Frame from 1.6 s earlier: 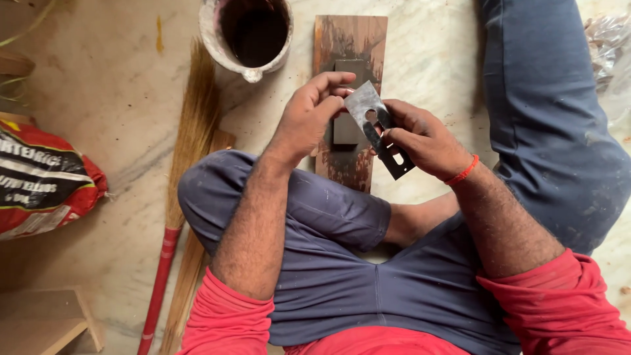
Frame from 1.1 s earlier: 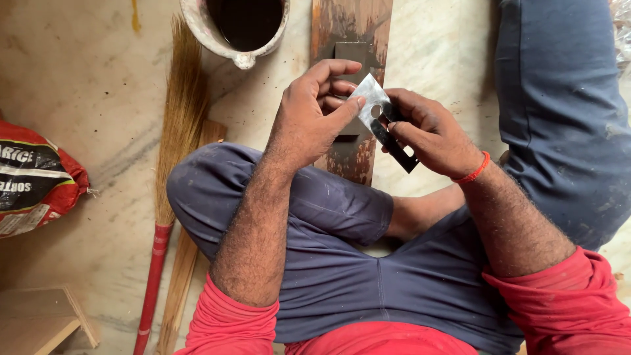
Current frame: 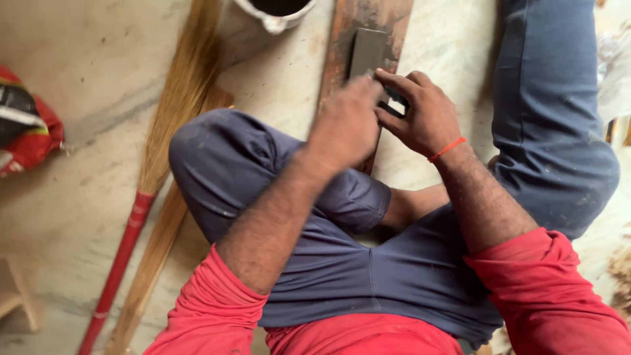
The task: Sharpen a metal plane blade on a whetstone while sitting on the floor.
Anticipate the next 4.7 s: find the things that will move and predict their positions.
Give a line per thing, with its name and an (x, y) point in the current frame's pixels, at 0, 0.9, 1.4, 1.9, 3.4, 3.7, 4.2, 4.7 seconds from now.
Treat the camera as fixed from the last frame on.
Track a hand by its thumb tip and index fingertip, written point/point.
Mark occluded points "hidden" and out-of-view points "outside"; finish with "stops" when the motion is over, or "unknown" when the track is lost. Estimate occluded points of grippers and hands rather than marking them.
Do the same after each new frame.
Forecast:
metal plane blade: (388, 99) (389, 52) (391, 53) (387, 64) (393, 130) (381, 125) (409, 115) (436, 79)
left hand: (365, 113)/(375, 85) (402, 117)/(386, 65) (406, 123)/(384, 71) (402, 131)/(382, 72) (375, 105)/(367, 92) (348, 102)/(335, 91) (371, 155)/(382, 105) (399, 144)/(416, 69)
right hand: (377, 114)/(381, 74) (395, 67)/(376, 47) (393, 70)/(375, 50) (384, 73)/(371, 53) (406, 147)/(407, 106) (416, 137)/(403, 113) (408, 124)/(390, 104) (425, 95)/(402, 71)

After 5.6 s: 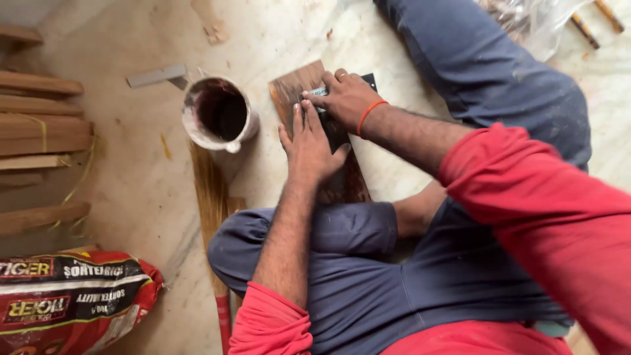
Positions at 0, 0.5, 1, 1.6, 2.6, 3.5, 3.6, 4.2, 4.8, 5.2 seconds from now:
metal plane blade: (329, 94) (331, 97) (343, 99) (335, 98) (380, 134) (365, 141) (364, 141) (359, 141) (349, 151) (346, 152)
left hand: (348, 154)/(303, 106) (353, 157)/(306, 112) (361, 159)/(317, 110) (357, 152)/(312, 106) (371, 130)/(346, 81) (350, 122)/(340, 97) (345, 121)/(338, 97) (330, 134)/(324, 112) (308, 148)/(303, 127) (387, 197)/(345, 159)
right hand: (333, 117)/(304, 100) (331, 120)/(306, 105) (344, 118)/(318, 102) (335, 122)/(310, 101) (381, 141)/(364, 124) (380, 146)/(359, 125) (378, 146)/(359, 126) (354, 162)/(347, 117) (346, 168)/(335, 135) (353, 157)/(326, 145)

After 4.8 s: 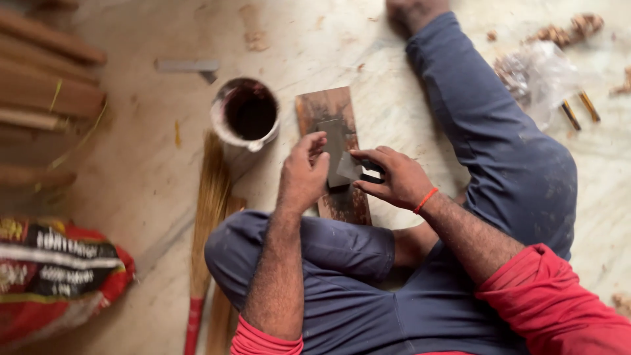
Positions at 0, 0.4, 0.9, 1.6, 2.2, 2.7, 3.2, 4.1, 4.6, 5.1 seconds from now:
metal plane blade: (363, 170) (357, 170) (360, 133) (363, 179) (369, 172) (361, 180) (351, 134) (346, 130) (350, 137) (372, 193)
left hand: (327, 157)/(325, 137) (386, 222)/(354, 177) (392, 183)/(356, 141) (402, 219)/(360, 181) (345, 169)/(337, 147) (347, 190)/(328, 163) (352, 177)/(327, 136) (352, 177)/(322, 128) (353, 180)/(325, 132) (353, 176)/(333, 150)
right hand: (356, 185)/(353, 152) (362, 178)/(340, 160) (367, 139)/(346, 128) (371, 176)/(352, 162) (361, 176)/(354, 160) (365, 195)/(340, 174) (374, 147)/(347, 136) (368, 138)/(330, 122) (366, 140)/(329, 118) (378, 183)/(359, 161)

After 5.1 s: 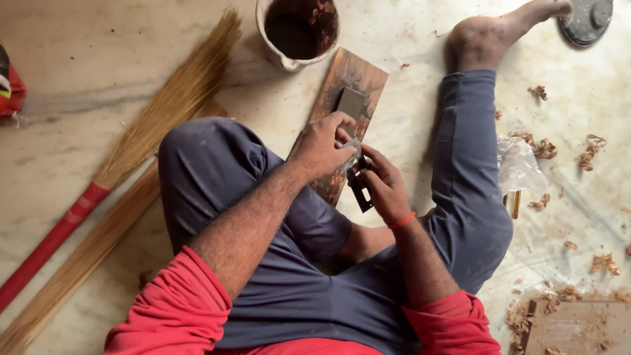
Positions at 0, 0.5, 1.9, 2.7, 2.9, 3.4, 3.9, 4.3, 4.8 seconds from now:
metal plane blade: (357, 177) (359, 160) (386, 116) (350, 161) (359, 144) (355, 148) (354, 155) (376, 141) (366, 169)
left hand: (356, 152)/(351, 119) (343, 138)/(346, 124) (374, 128)/(381, 83) (331, 168)/(338, 135) (339, 172)/(346, 129) (332, 188)/(337, 139) (328, 198)/(338, 143) (366, 144)/(365, 91) (355, 147)/(356, 110)
right hand: (365, 172)/(359, 145) (347, 173)/(358, 140) (390, 116)/(382, 116) (348, 172)/(342, 142) (358, 156)/(348, 134) (360, 159)/(343, 140) (359, 167)/(341, 142) (375, 152)/(381, 118) (362, 164)/(362, 140)

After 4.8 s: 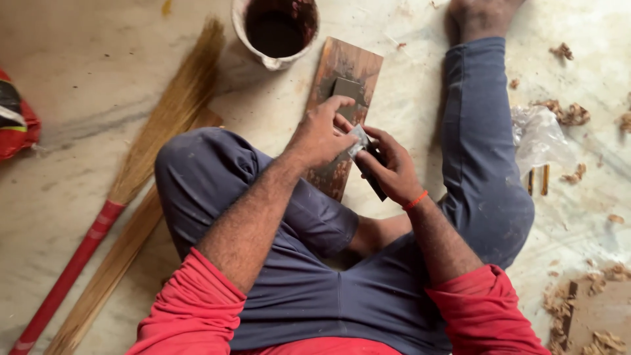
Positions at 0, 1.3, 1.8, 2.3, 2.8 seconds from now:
metal plane blade: (368, 160) (368, 110) (374, 81) (352, 153) (349, 152)
left hand: (352, 139)/(350, 102) (359, 159)/(361, 119) (360, 115)/(365, 84) (335, 139)/(334, 122) (330, 166)/(332, 131)
right hand: (363, 155)/(361, 131) (373, 114)/(356, 98) (367, 87)/(362, 71) (345, 167)/(343, 133) (349, 164)/(335, 134)

